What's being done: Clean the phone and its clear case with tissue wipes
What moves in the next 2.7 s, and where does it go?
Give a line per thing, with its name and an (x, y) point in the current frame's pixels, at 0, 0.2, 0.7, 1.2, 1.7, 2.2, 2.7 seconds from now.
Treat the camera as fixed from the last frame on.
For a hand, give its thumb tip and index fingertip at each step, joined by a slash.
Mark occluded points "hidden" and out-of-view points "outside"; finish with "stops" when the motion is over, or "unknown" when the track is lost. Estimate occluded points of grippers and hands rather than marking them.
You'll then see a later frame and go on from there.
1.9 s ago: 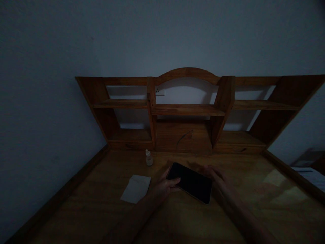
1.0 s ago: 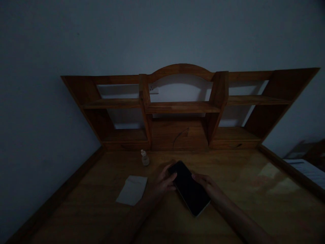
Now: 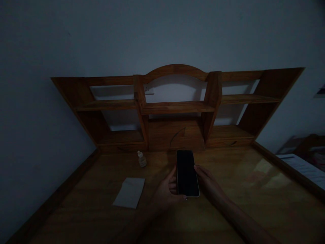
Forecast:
black smartphone: (187, 174) (191, 177) (192, 176) (191, 176) (178, 166) (178, 177) (174, 193)
clear phone case: (187, 175) (191, 178) (192, 177) (191, 178) (178, 167) (178, 178) (174, 194)
left hand: (188, 199)/(176, 166) (190, 203)/(179, 169) (191, 200)/(188, 177) (190, 200)/(187, 182) (182, 183)/(175, 172) (171, 168)/(171, 164) (166, 165)/(166, 163)
right hand: (196, 167)/(190, 168) (197, 165)/(193, 164) (198, 163)/(195, 166) (197, 164)/(197, 164) (187, 176)/(184, 176) (186, 185)/(185, 180) (183, 200)/(179, 190)

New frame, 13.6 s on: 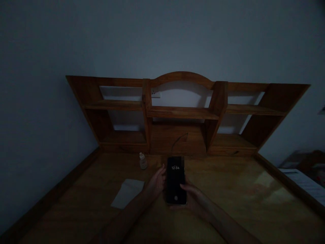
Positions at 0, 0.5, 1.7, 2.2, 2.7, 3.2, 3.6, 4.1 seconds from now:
black smartphone: (176, 180) (176, 189) (176, 191) (177, 190) (174, 200) (174, 201) (174, 200) (178, 189)
clear phone case: (176, 181) (176, 190) (176, 192) (177, 191) (174, 201) (174, 202) (174, 201) (177, 190)
right hand: (181, 186)/(174, 175) (176, 192)/(176, 175) (175, 196)/(175, 178) (178, 194)/(175, 177) (176, 206)/(170, 187) (175, 208)/(170, 190) (175, 206)/(171, 187) (178, 190)/(176, 178)

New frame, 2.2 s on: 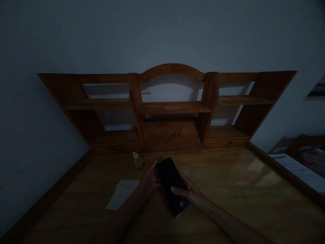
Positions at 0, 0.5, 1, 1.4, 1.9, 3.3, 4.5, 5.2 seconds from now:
black smartphone: (173, 186) (170, 195) (170, 197) (170, 196) (173, 184) (173, 185) (172, 187) (174, 184)
clear phone case: (173, 187) (170, 197) (170, 198) (170, 197) (173, 186) (173, 186) (172, 189) (173, 186)
left hand: (158, 160)/(165, 166) (163, 165)/(162, 175) (162, 165)/(162, 174) (162, 164)/(164, 174) (158, 163)/(165, 168) (160, 166)/(162, 164) (161, 170)/(161, 164) (160, 169)/(160, 166)
right hand: (173, 190)/(170, 173) (172, 202)/(166, 183) (170, 204)/(165, 186) (171, 202)/(166, 184) (173, 186)/(171, 174) (173, 187)/(171, 174) (170, 192)/(170, 174) (174, 182)/(171, 175)

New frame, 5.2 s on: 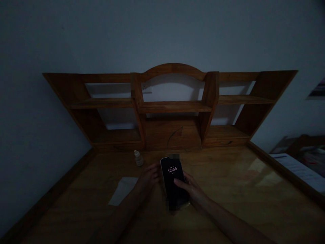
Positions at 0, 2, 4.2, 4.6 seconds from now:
black smartphone: (175, 182) (194, 177) (184, 184) (184, 184)
white folded tissue: (122, 190) (122, 190) (148, 197) (149, 178)
right hand: (175, 180)/(172, 173) (193, 170)/(195, 166) (177, 152)/(180, 142) (133, 149)/(137, 150)

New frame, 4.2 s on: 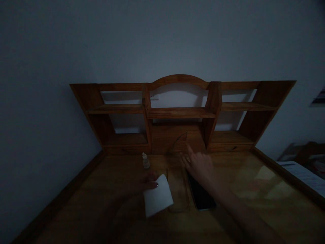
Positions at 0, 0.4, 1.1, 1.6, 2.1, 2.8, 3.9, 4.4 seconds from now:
white folded tissue: (158, 196) (157, 179) (156, 178) (156, 177) (156, 172) stops
white dropper cap with pipette: (144, 156) (144, 156) (144, 157) (144, 152) (157, 142) (160, 146) (155, 155) (149, 143)
left hand: (157, 183)/(159, 178) (157, 173)/(160, 173) unknown
right hand: (183, 155)/(186, 145) (142, 152)/(145, 152) (143, 153)/(143, 154) (142, 149)/(142, 150) (155, 137)/(159, 141) (156, 142)/(162, 146) (151, 153)/(155, 155) (148, 140)/(148, 143)

